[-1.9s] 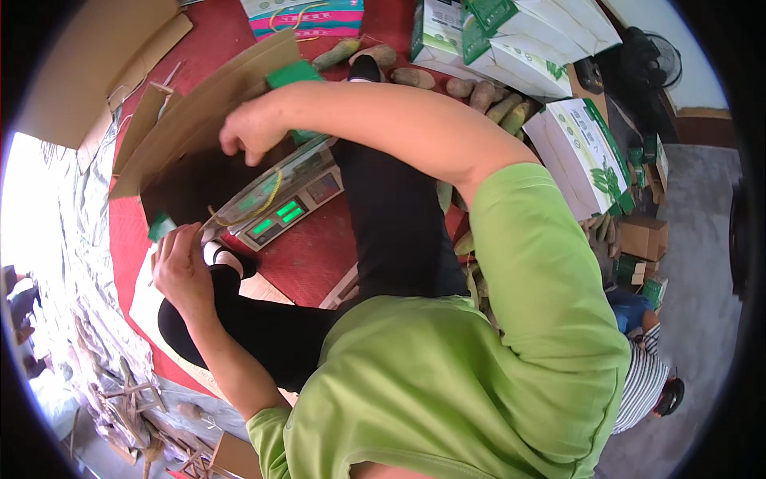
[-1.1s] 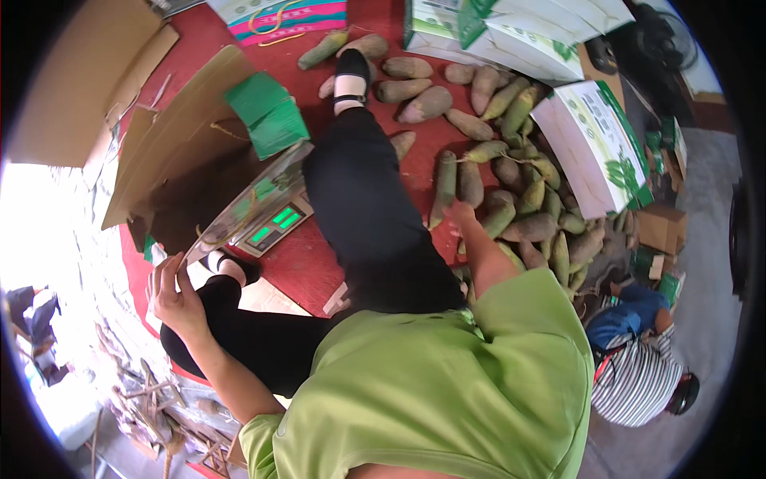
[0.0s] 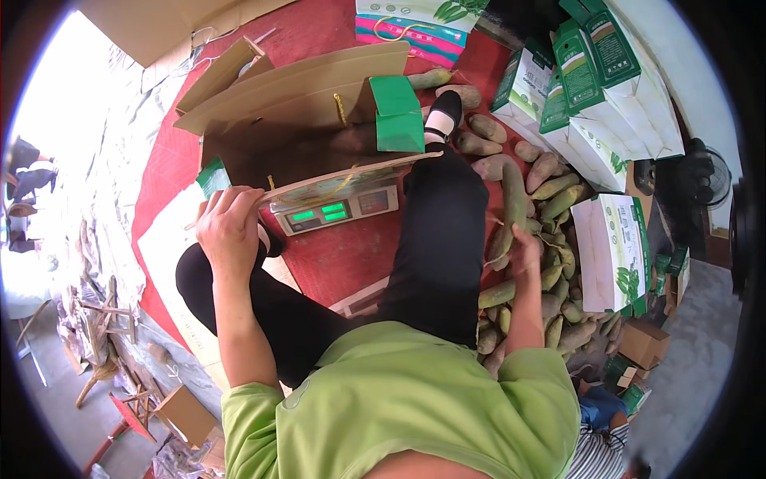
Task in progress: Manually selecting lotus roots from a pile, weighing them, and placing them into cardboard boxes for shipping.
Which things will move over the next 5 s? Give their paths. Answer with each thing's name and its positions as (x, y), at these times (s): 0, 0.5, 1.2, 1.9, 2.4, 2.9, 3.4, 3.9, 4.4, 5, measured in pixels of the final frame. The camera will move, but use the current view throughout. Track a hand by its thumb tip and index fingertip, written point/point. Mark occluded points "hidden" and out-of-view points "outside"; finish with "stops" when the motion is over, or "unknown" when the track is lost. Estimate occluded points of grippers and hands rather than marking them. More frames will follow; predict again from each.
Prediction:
long green root: (512, 210) (399, 88) hidden hidden hidden hidden hidden hidden hidden hidden
thick curved green root: (499, 293) (499, 293) (499, 293) (499, 293) (505, 281) (500, 282) (543, 165) (300, 120) hidden hidden
left hand: (257, 198)/(258, 193) (257, 198)/(260, 192) (252, 197)/(255, 191) (241, 191)/(239, 184) (238, 189)/(237, 182) (256, 197)/(260, 188) (262, 205)/(264, 198) (258, 206)/(262, 195) (255, 198)/(256, 191) (255, 197)/(260, 187)
right hand: (514, 226)/(510, 222) (454, 127)/(448, 103) (362, 106)/(357, 77) (501, 288)/(506, 297) (490, 281)/(505, 296) (493, 275)/(501, 285) (532, 178)/(557, 155) (314, 146)/(312, 98) (423, 102)/(424, 78) (497, 254)/(513, 254)

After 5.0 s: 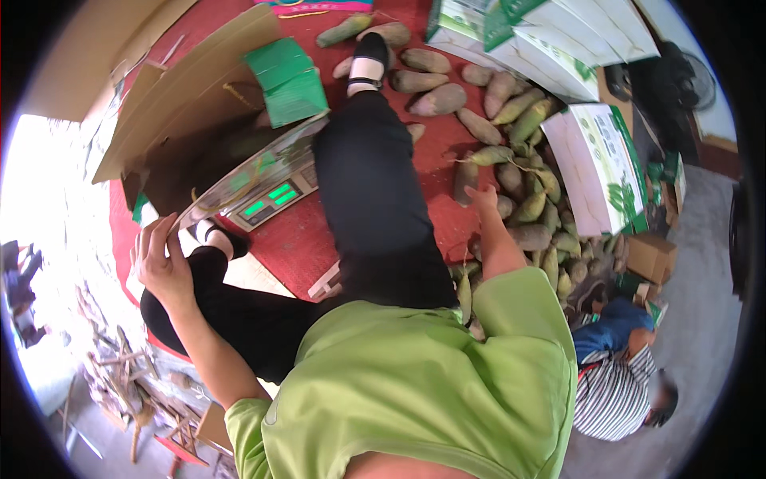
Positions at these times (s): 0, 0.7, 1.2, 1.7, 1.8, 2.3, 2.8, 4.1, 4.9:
plump gray-brown root: (466, 182) (455, 178) (439, 137) (225, 97) (208, 124) hidden hidden hidden hidden
tapered brown root: (529, 237) (529, 237) (529, 237) (529, 237) (529, 237) (529, 237) (529, 237) (505, 227) (277, 24)
right hand: (470, 190)/(488, 186) (443, 194)/(453, 195) (446, 159)/(450, 147) (267, 96)/(261, 63) (227, 121)/(226, 92) (322, 34)/(312, 19) (440, 210)/(439, 207) (511, 234)/(516, 220) (295, 35)/outside

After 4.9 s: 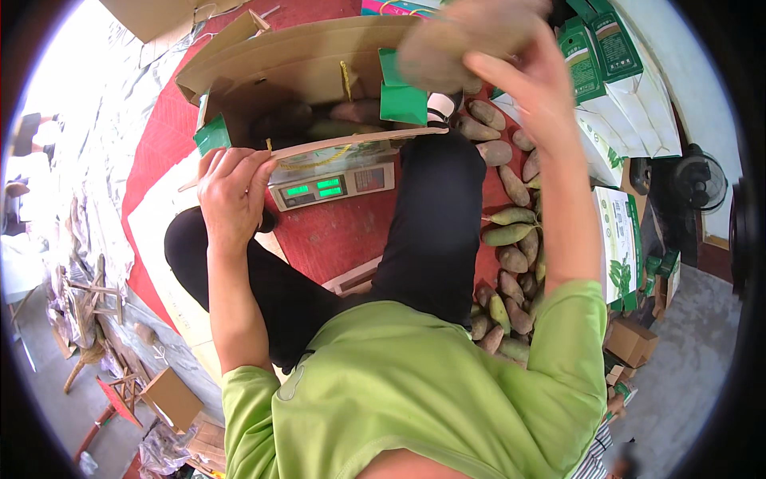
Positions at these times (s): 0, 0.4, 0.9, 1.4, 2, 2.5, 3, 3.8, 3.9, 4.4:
tapered brown root: (461, 46) (323, 105) (346, 108) stops
small olive green root: hidden hidden hidden hidden hidden (484, 296) (535, 165) hidden hidden hidden
left hand: (271, 160)/(266, 156) (273, 159)/(266, 152) (252, 152)/(248, 138) (232, 146)/(234, 134) (233, 143)/(237, 133) (242, 145)/(240, 135) (259, 162)/(252, 162) (253, 157)/(251, 148) (248, 154)/(249, 144) (219, 152)/(223, 140)
right hand: (470, 61)/(484, 14) (330, 120)/(329, 88) (499, 133)/(499, 116) (461, 293)/(465, 293) (456, 309)/(460, 312) (474, 295)/(468, 298) (588, 183)/(574, 184) (508, 122)/(502, 115) (506, 177)/(504, 172) (435, 290)/(436, 292)

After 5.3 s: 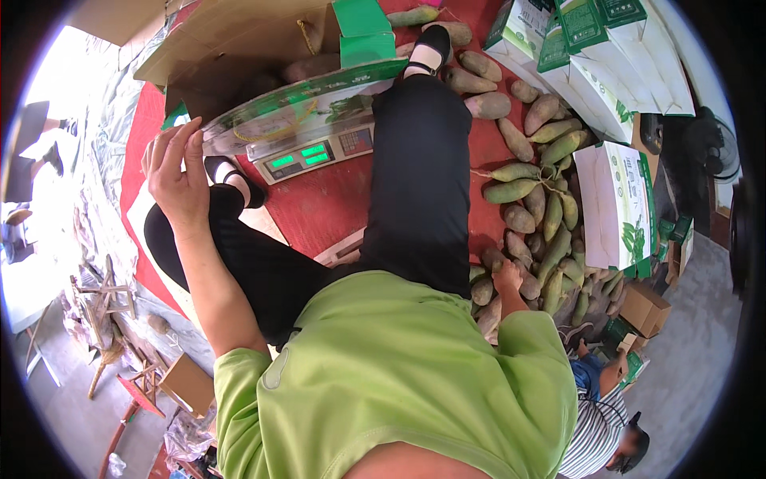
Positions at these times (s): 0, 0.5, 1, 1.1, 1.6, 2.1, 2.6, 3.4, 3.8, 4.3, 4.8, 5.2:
light green root with a yellow band: (504, 267) (503, 262) (510, 18) outside (230, 108) (230, 108) (230, 108) (230, 108) (230, 108) (230, 108) (230, 108) (180, 149)
left hand: (200, 130)/(197, 122) (212, 133)/(206, 127) (224, 137)/(219, 137) (221, 137)/(217, 136) (219, 135)/(213, 128) (207, 133)/(200, 116) (188, 136)/(188, 125) (184, 130)/(187, 119) (190, 130)/(189, 121) (206, 130)/(199, 118) (221, 130)/(223, 122) (240, 116)/(246, 111)
right hand: (493, 276)/(504, 263) (501, 242)/(510, 227) (560, 39)/outside outside (315, 23)/(317, 6) (469, 180)/(470, 171) (434, 231)/(432, 236) (472, 268)/(476, 268) (483, 289)/(487, 288) (478, 269)/(484, 271) (443, 20)/(442, 2) outside

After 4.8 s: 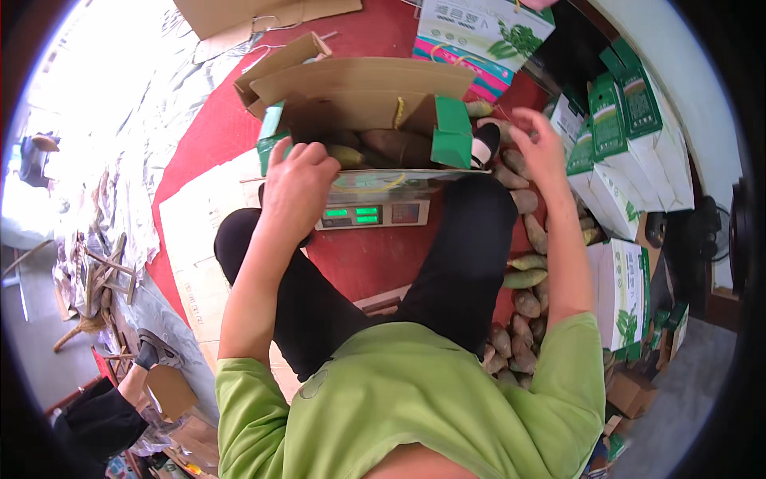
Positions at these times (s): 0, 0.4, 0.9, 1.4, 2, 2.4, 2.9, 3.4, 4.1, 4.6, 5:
green and white cardboard gift box: (365, 134) (368, 131) (323, 122) (159, 198) (211, 353) (236, 371) (268, 368) hidden hidden hidden hidden
green and white cardboard gift box: (619, 295) (619, 295) (619, 295) (619, 295) (619, 295) (619, 295) (619, 295) (623, 301) (636, 321) (622, 331) (602, 317)
light green root with a yellow band: (342, 156) (288, 173) (221, 199) (166, 225) (220, 355) (235, 381) hidden hidden hidden hidden hidden
left hand: (327, 173)/(330, 166) (344, 167)/(349, 165) (281, 162)/(282, 160) (154, 263)/(151, 264) (204, 393)/(205, 391) (198, 376)/(196, 368) (255, 284)/(262, 275) (374, 223)/(381, 220) (365, 221)/(368, 218) (362, 219)/(366, 215) (353, 216)/(356, 212)
right hand: (512, 133)/(514, 117) (455, 78)/(456, 68) (397, 43)/(404, 39) (189, 93)/(192, 90) (212, 313)/(212, 306) (188, 310)/(195, 299) (549, 181)/(547, 177) (617, 337)/(621, 354) (584, 297)/(607, 307) (619, 326)/(629, 326) (612, 373)/(610, 378)

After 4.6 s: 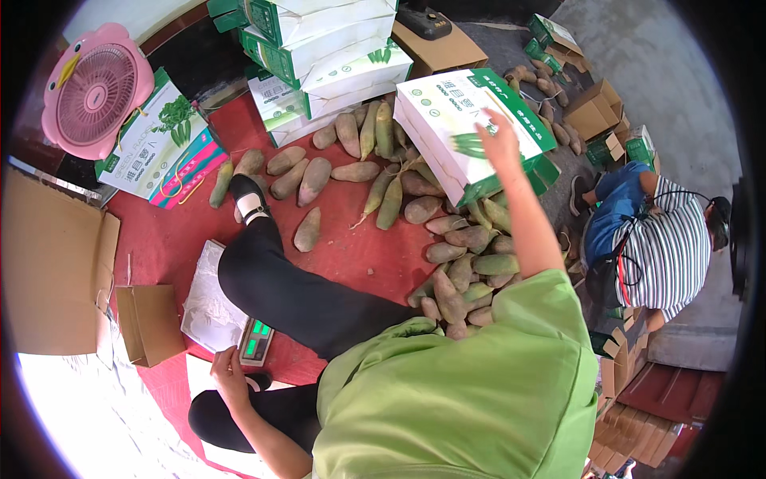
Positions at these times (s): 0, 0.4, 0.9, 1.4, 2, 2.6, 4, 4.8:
green and white cardboard gift box: (473, 132) (472, 133) (472, 131) (474, 118) (400, 105) (149, 214) (179, 308) (181, 305)
left hand: (235, 354)/(234, 348) (234, 355)/(233, 350) (234, 354)/(234, 351) (238, 353)/(237, 350) (225, 355)/(223, 349) (170, 358)/(144, 348) (186, 370)/(182, 363) (189, 375)/(184, 365)
right hand: (477, 125)/(486, 110) (545, 140)/(552, 143) (531, 160)/(522, 168) (526, 129)/(526, 141) (484, 97)/(484, 76) (157, 205)/(150, 195) (298, 222)/(292, 215) (371, 216)/(372, 216)

